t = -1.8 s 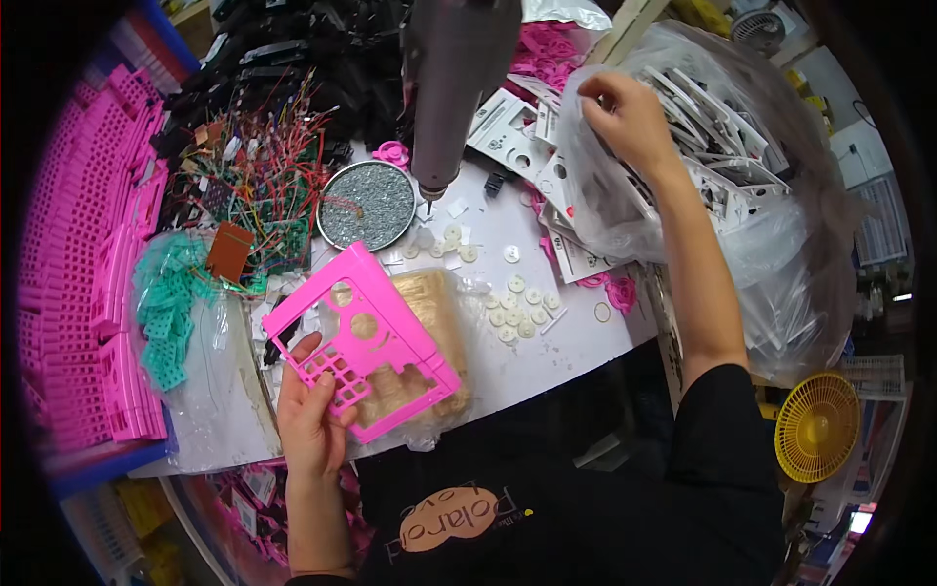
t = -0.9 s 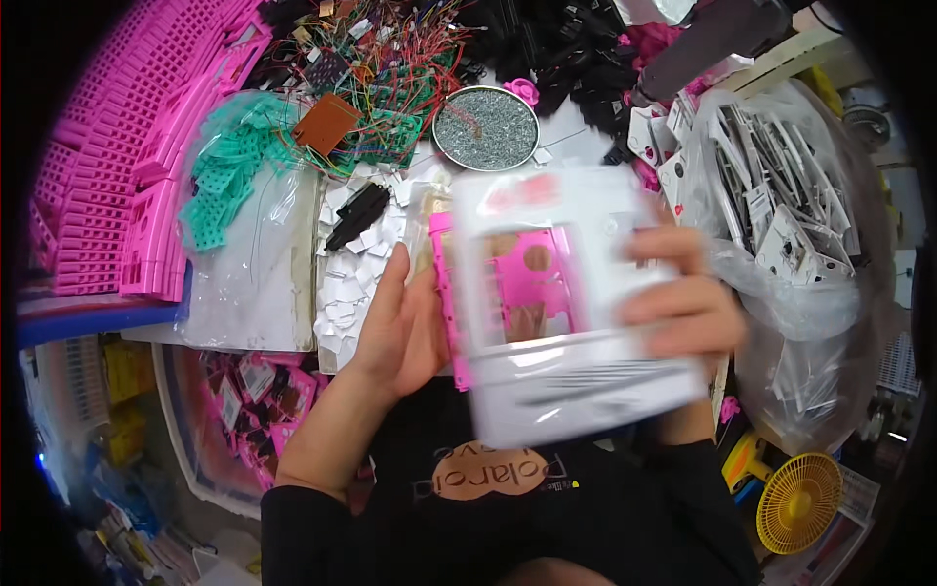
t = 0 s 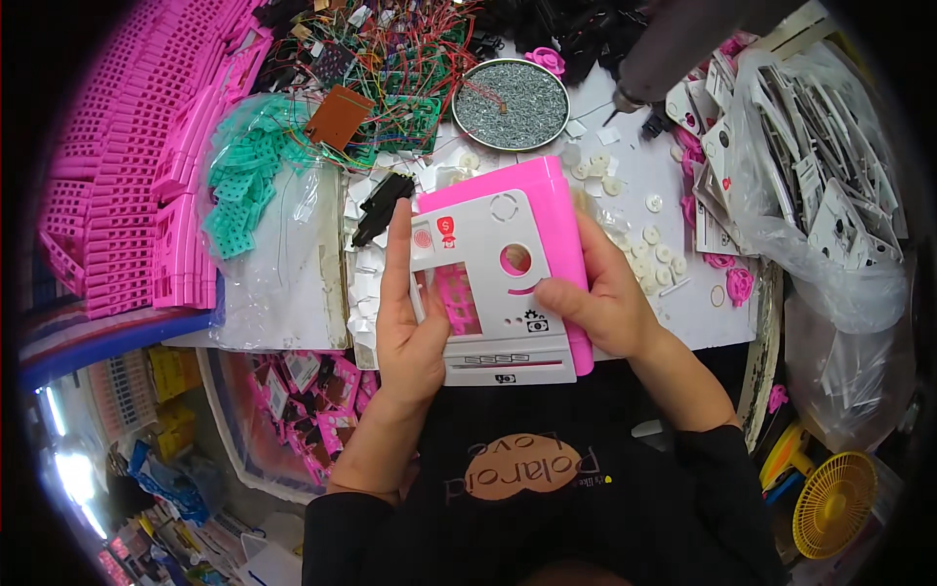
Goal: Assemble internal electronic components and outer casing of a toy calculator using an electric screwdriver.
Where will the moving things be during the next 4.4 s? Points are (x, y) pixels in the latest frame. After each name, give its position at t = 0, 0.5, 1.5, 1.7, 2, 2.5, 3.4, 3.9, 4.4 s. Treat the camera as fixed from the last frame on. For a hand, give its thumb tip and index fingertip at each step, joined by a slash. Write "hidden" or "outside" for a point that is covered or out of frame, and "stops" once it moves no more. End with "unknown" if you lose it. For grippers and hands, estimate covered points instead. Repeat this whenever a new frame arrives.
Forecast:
pink calculator casing: (545, 242) (536, 254) (491, 269) (486, 264) (484, 264) (478, 263) (455, 266) (453, 275) (441, 250)
white printed faceplate: (490, 290) (479, 305) (456, 324) (448, 326) (438, 319) (426, 328) (416, 317) (415, 320) (413, 310)
left hand: (448, 291)/(403, 205) (440, 318)/(393, 225) (428, 348)/(353, 254) (410, 351)/(348, 252) (387, 330)/(334, 269) (347, 330)/(331, 283) (348, 316)/(334, 279) (338, 326)/(343, 288) (321, 305)/(342, 263)
right hand: (539, 284)/(526, 209) (520, 315)/(506, 225) (485, 322)/(468, 235) (492, 326)/(467, 242) (477, 324)/(459, 249) (470, 329)/(454, 253) (476, 277)/(434, 263) (456, 321)/(426, 274) (503, 363)/(471, 304)

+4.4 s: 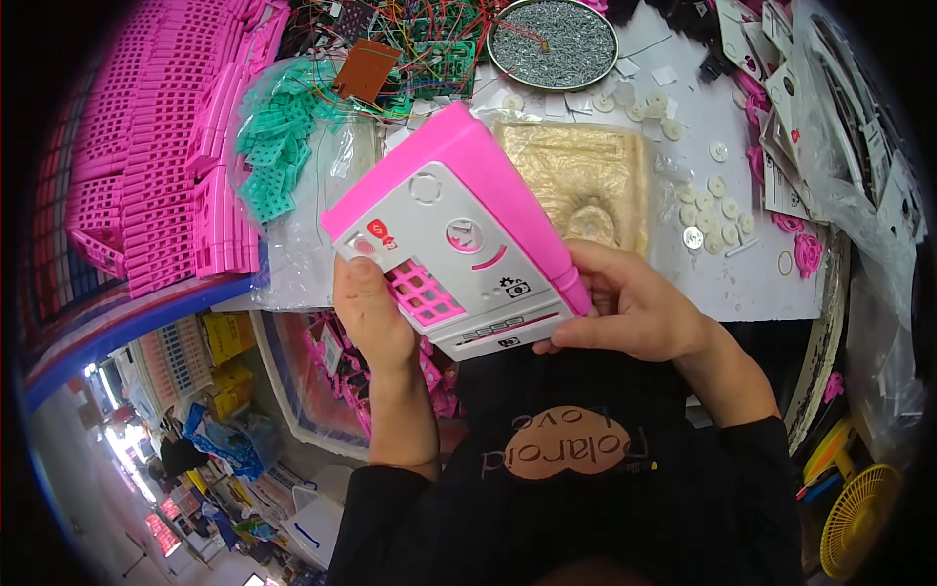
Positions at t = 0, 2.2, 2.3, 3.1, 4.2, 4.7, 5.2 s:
pink calculator casing: (480, 198) (583, 191) (584, 198) (562, 204) stops
white printed faceplate: (451, 264) (575, 219) (575, 229) (553, 165) stops
small pink knob: outside outside outside outside outside (603, 3) (645, 56)
left hand: (352, 262)/(376, 217) (488, 249)/(497, 213) (492, 263)/(507, 230) (556, 312)/(563, 258) (568, 314)/(582, 257) stops
right hand: (548, 325)/(516, 257) (654, 230)/(650, 195) (649, 241)/(643, 205) (639, 288)/(617, 242) outside (602, 2)/outside (648, 58)/(654, 47)

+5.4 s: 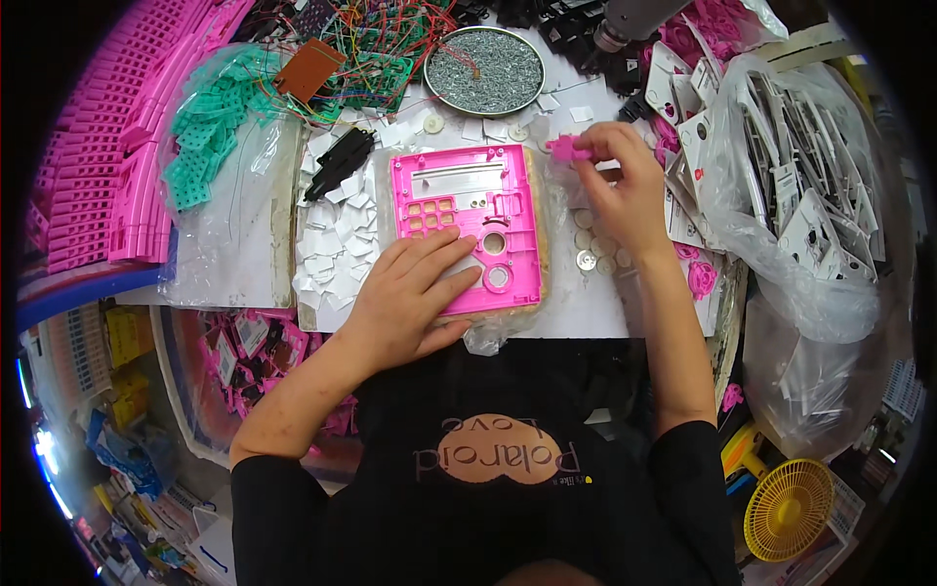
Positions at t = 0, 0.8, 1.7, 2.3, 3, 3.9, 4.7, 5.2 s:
pink calculator casing: (467, 227) (373, 212) (409, 235) (465, 233) (467, 225) stops
white printed faceplate: (461, 185) (360, 152) (407, 185) (464, 189) stops
small pink knob: (568, 148) (498, 236) (499, 242) (494, 247) (494, 247) (494, 247) hidden hidden
small white plastic disc: (620, 184) (620, 184) (620, 184) (620, 184) (620, 187) (491, 297) (495, 245) (493, 245)
left hand: (460, 323)/(474, 273) (354, 332)/(344, 324) (402, 334)/(397, 326) (452, 324)/(458, 311) (470, 320)/(484, 264) (489, 315)/(472, 320) (445, 286)/(438, 284) (440, 272)/(435, 270)
right hand: (581, 157)/(580, 141) (522, 261)/(503, 250) (506, 226)/(513, 214) (514, 261)/(516, 213) (611, 190)/(611, 172) (502, 296)/(496, 279) (509, 241)/(518, 235) (516, 242)/(519, 237)

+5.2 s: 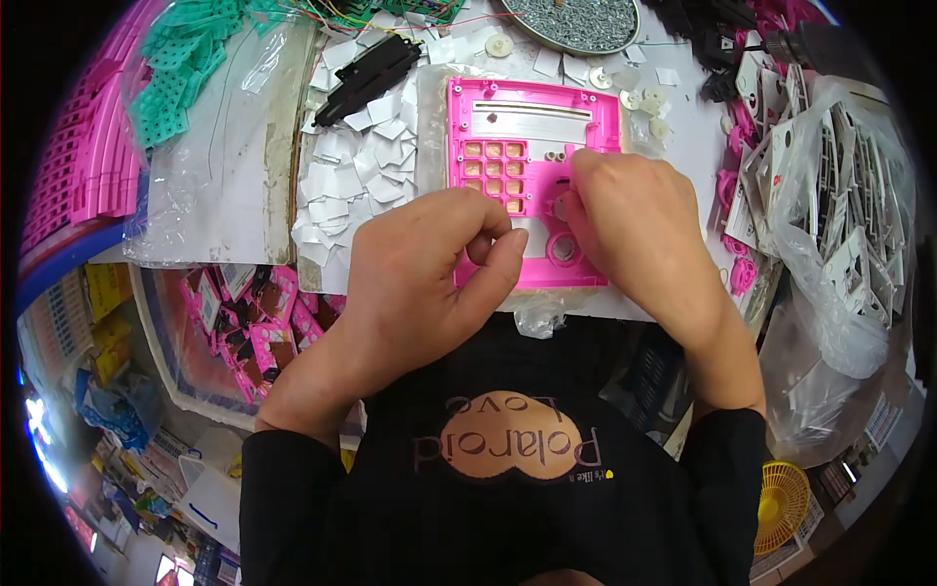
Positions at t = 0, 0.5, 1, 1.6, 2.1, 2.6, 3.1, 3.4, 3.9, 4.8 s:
gray electric screwdriver: (834, 53) (834, 53) (841, 76) (838, 275) (839, 336) (783, 299) (871, 170) (854, 97) hidden hidden
left hand: (507, 238)/(502, 234) (520, 222)/(511, 217) (571, 19)/(557, 14) (573, 216)/(584, 202) (563, 253)/(573, 228) (555, 244)/(555, 206) (374, 123)/(357, 99) (337, 109)/(312, 99) (345, 114)/(320, 95) (359, 159)/(393, 146)

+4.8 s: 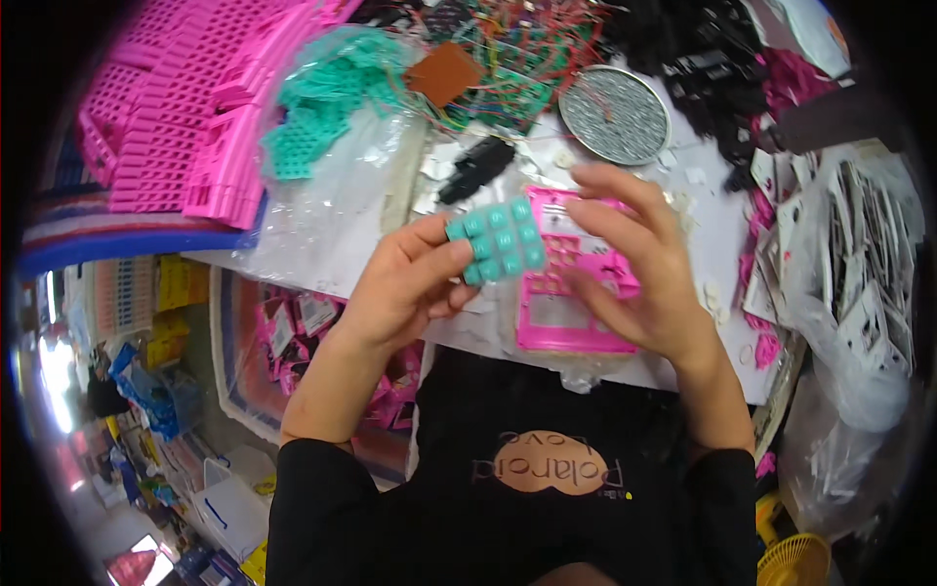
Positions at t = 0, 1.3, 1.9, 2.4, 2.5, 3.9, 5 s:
teal rubber keypad: (496, 240) (595, 259) (556, 264) (548, 261) stops
black plastic mechanism: (476, 168) (476, 168) (476, 168) (477, 164) (469, 163) (689, 213) (695, 213)
left hand: (464, 241)/(485, 235) (501, 324)/(515, 308) (482, 294)/(489, 278) (474, 185)/(458, 152) (470, 185)/(453, 155) (464, 237)/(450, 189) (456, 91)/(425, 68)
right hand: (580, 268)/(562, 210) (599, 281)/(587, 248) (578, 263)/(573, 230) (514, 360)/(540, 263) (521, 362)/(544, 256) (692, 244)/(719, 203) (595, 320)/(598, 274)

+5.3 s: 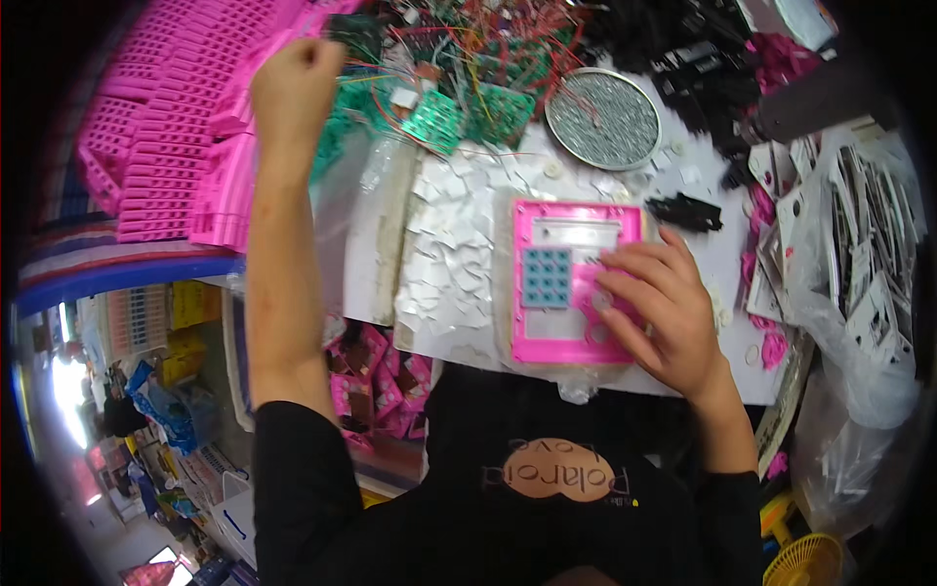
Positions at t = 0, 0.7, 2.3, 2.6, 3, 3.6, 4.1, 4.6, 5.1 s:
brown circuit board with wires: (351, 38) outside (380, 179) (490, 380) (512, 369) (509, 328) (424, 217) (395, 217) (417, 260)
left hand: (334, 50)/(328, 61) outside (345, 213)/(361, 204) (329, 238)/(406, 227) (482, 315)/(527, 308) (469, 303)/(490, 258) (408, 230)/(435, 210) (386, 242)/(409, 219) (421, 283)/(428, 244)
right hand: (610, 313)/(609, 279) (547, 297)/(552, 287) (465, 206)/(454, 180) (526, 312)/(503, 302) (544, 321)/(518, 319) (510, 287)/(472, 348) (556, 307)/(521, 259) (528, 347)/(495, 326) (517, 276)/(523, 264)

